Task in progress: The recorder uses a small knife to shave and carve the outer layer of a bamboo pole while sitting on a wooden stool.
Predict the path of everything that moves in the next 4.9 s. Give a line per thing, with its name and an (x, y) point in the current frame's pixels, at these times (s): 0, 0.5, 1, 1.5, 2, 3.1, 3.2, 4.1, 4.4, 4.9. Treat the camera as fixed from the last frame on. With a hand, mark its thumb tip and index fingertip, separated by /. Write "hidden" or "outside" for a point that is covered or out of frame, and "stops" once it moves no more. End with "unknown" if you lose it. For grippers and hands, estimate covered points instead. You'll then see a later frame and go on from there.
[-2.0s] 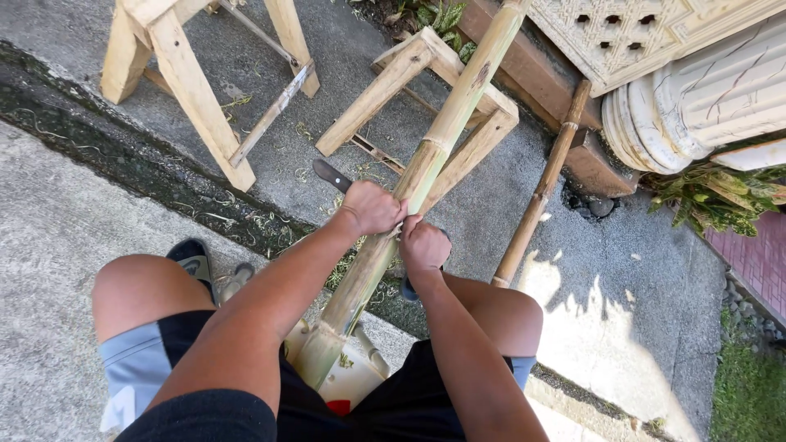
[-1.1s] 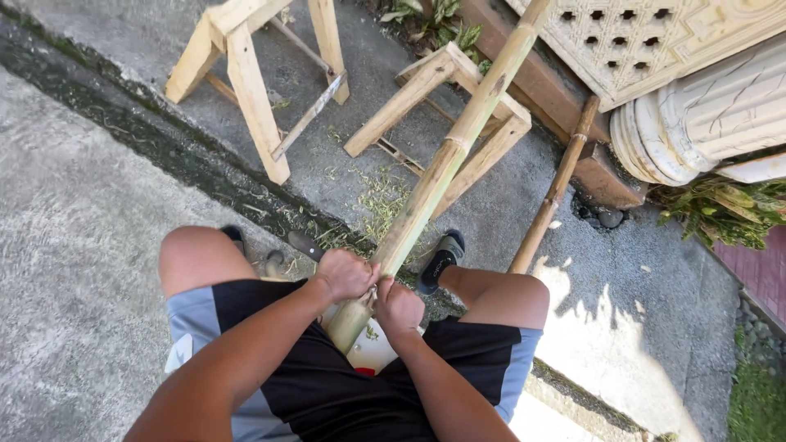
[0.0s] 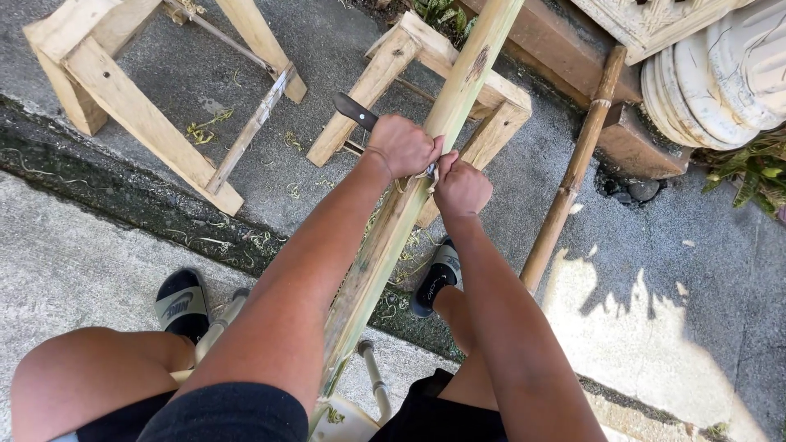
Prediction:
knife with dark wooden handle: (400, 145) (401, 154) (396, 167) (375, 212) (313, 325) (389, 130) (389, 125) (386, 124) (387, 127) (380, 153)
left hand: (442, 142)/(403, 167) (442, 152)/(405, 177) (437, 165)/(401, 191) (418, 209)/(379, 232) (363, 320)/(331, 324) (426, 116)/(395, 146) (425, 117)/(391, 144) (424, 117)/(391, 144) (426, 117)/(392, 146) (419, 146)/(384, 173)
right hand: (452, 150)/(447, 178) (452, 161)/(447, 189) (448, 175)/(443, 202) (427, 219)/(427, 242) (369, 328)/(373, 345) (435, 125)/(438, 152) (436, 125)/(438, 153) (435, 127)/(435, 158) (435, 130)/(435, 159) (430, 157)/(429, 187)

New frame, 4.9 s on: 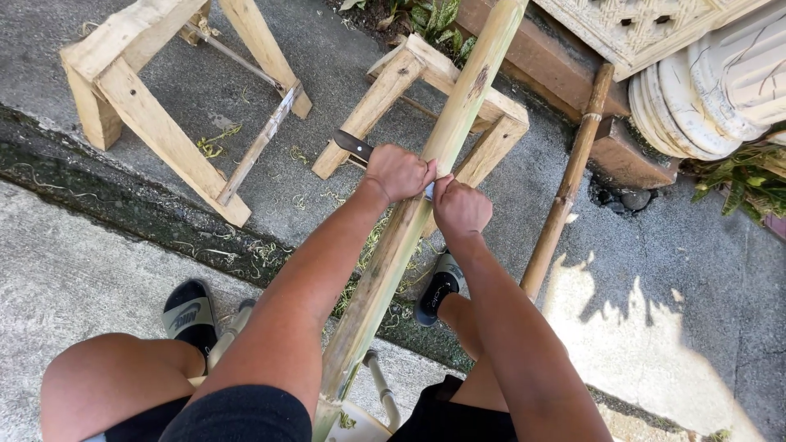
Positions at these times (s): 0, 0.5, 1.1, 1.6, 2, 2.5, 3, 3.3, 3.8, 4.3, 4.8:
knife with dark wooden handle: (399, 171) (387, 213) (359, 302) (328, 340) (390, 206) (404, 148) (397, 158) (397, 164) (384, 181) (366, 240) (344, 304)
left hand: (437, 164)/(403, 190) (422, 204)/(389, 233) (397, 291)/(373, 306) (365, 327)/(345, 342) (425, 201)/(391, 222) (438, 139)/(410, 164) (434, 153)/(404, 174) (432, 159)/(400, 182) (422, 176)/(391, 199) (403, 231)/(378, 249) (383, 292)/(357, 308)
right hand: (447, 174)/(447, 203) (435, 216)/(439, 246) (409, 302)/(413, 320) (377, 334)/(384, 349) (433, 206)/(435, 226) (447, 149)/(446, 176) (444, 160)/(443, 186) (441, 166)/(439, 193) (432, 186)/(432, 212) (416, 244)/(416, 264) (395, 301)/(398, 321)

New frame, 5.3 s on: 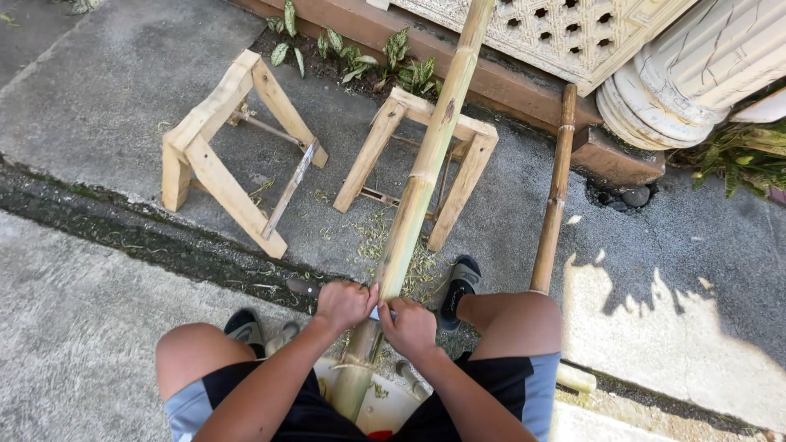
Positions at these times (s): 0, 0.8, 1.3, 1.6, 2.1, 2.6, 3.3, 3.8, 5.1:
knife with dark wooden handle: (345, 302) (409, 150) (413, 151) (413, 147) (415, 151) (415, 163) (392, 210) (360, 258) (343, 297)
left hand: (377, 287)/(358, 306) (433, 141)/(415, 160) (440, 143)/(422, 160) (440, 144)/(418, 160) (442, 143)/(423, 161) (441, 155)/(421, 172) (419, 198)/(400, 218) (389, 245)/(369, 267) (380, 292)/(354, 307)
right hand: (382, 305)/(391, 310) (438, 161)/(445, 164) (440, 166)/(449, 171) (442, 164)/(448, 168) (443, 167)/(451, 172) (443, 175)/(450, 178) (422, 219)/(432, 222) (391, 271)/(402, 272) (378, 318)/(388, 313)

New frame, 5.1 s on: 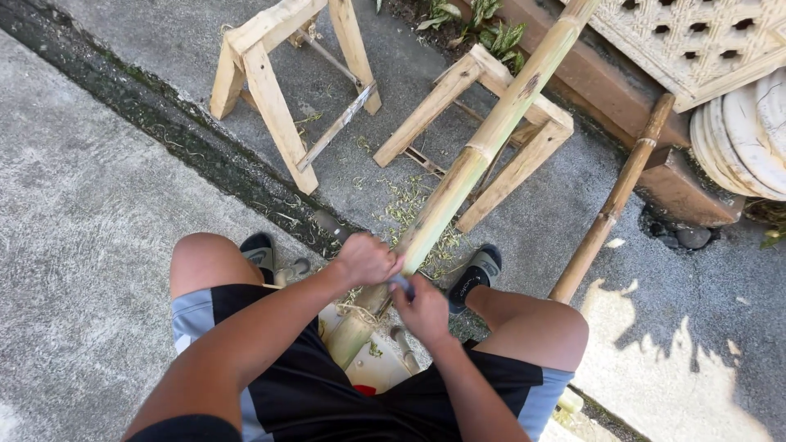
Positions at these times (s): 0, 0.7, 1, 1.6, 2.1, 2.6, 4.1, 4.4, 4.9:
knife with dark wooden handle: (366, 257) (369, 262) (362, 278) (350, 277) (352, 274) (355, 275) (359, 270) (361, 268) (351, 285)
left hand: (404, 262)/(374, 270) (407, 268)/(380, 272) (398, 279)/(370, 286) (386, 279)/(361, 287) (388, 277)/(358, 290) (390, 281)/(360, 292) (394, 274)/(368, 282) (395, 270)/(366, 282) (386, 287)/(359, 298)
right hand: (395, 287)/(406, 285) (395, 294)/(408, 297) (388, 306)/(401, 309) (379, 306)/(390, 308) (379, 304)/(390, 303) (381, 307)/(392, 309) (385, 301)/(397, 303) (391, 296)/(403, 300) (378, 315)/(390, 317)

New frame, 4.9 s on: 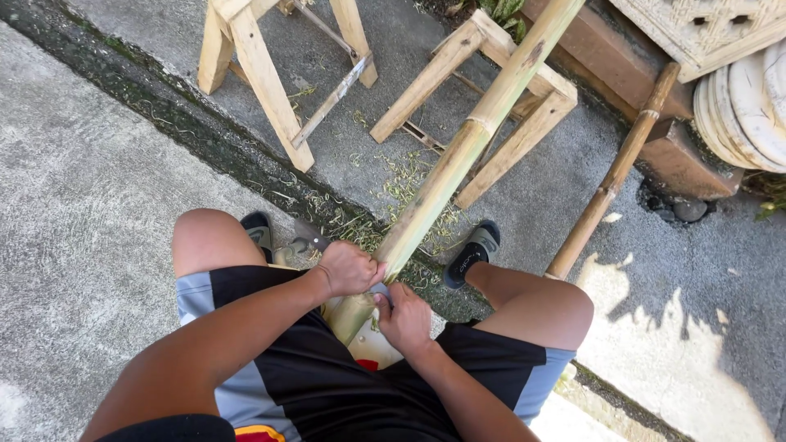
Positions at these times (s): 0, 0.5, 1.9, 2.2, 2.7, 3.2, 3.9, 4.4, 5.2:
knife with dark wooden handle: (349, 266) (345, 266) (473, 150) (472, 149) (468, 150) (466, 150) (464, 154) (450, 167) (429, 189)
left hand: (384, 267)/(357, 279) (382, 266)/(352, 280) (391, 297)/(382, 279) (387, 294)/(379, 283) (387, 292)/(381, 291) (387, 292)/(380, 289) (395, 290)/(384, 270) (430, 205)/(413, 207) (461, 190)/(430, 201)
right hand: (377, 295)/(389, 297) (375, 293)/(386, 294) (478, 185)/(478, 205) (478, 184)/(477, 201) (475, 183)/(475, 204) (473, 183)/(474, 203) (471, 185)/(473, 207) (479, 186)/(472, 214) (467, 196)/(461, 216)

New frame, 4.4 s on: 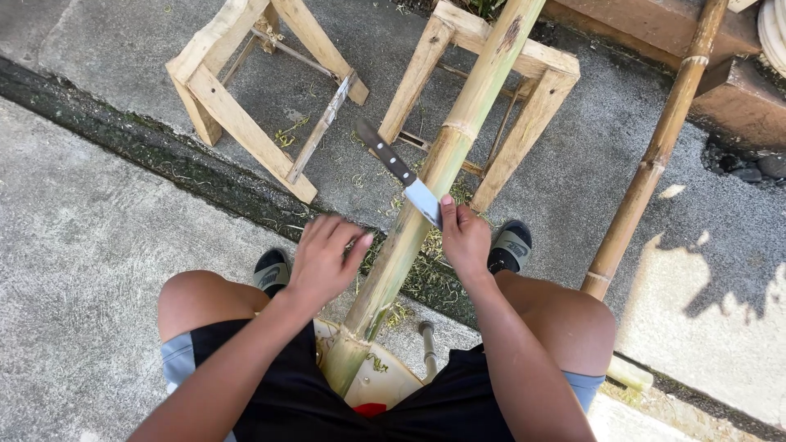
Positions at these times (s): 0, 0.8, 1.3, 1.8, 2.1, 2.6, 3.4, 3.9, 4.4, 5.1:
knife with dark wooden handle: (411, 183) (397, 209) (395, 212) (396, 211) (396, 212) (369, 247) (356, 263) (355, 266) stops
left hand: (369, 238)/(355, 242) (434, 204)/(398, 223) (433, 204)/(399, 226) (433, 203)/(397, 225) (432, 206)/(397, 227) (404, 243)/(376, 250) (390, 260)/(364, 265) (389, 263)/(364, 266) (385, 270)/(361, 273) (388, 276)/(362, 284)
right hand: (446, 199)/(449, 230) (441, 210)/(442, 231) (438, 212)/(441, 235) (437, 212)/(440, 234) (438, 213)/(441, 236) (419, 247)/(421, 271) (390, 297)/(401, 290) (391, 296)/(409, 296) (388, 301)/(404, 298) (390, 303)/(403, 304)

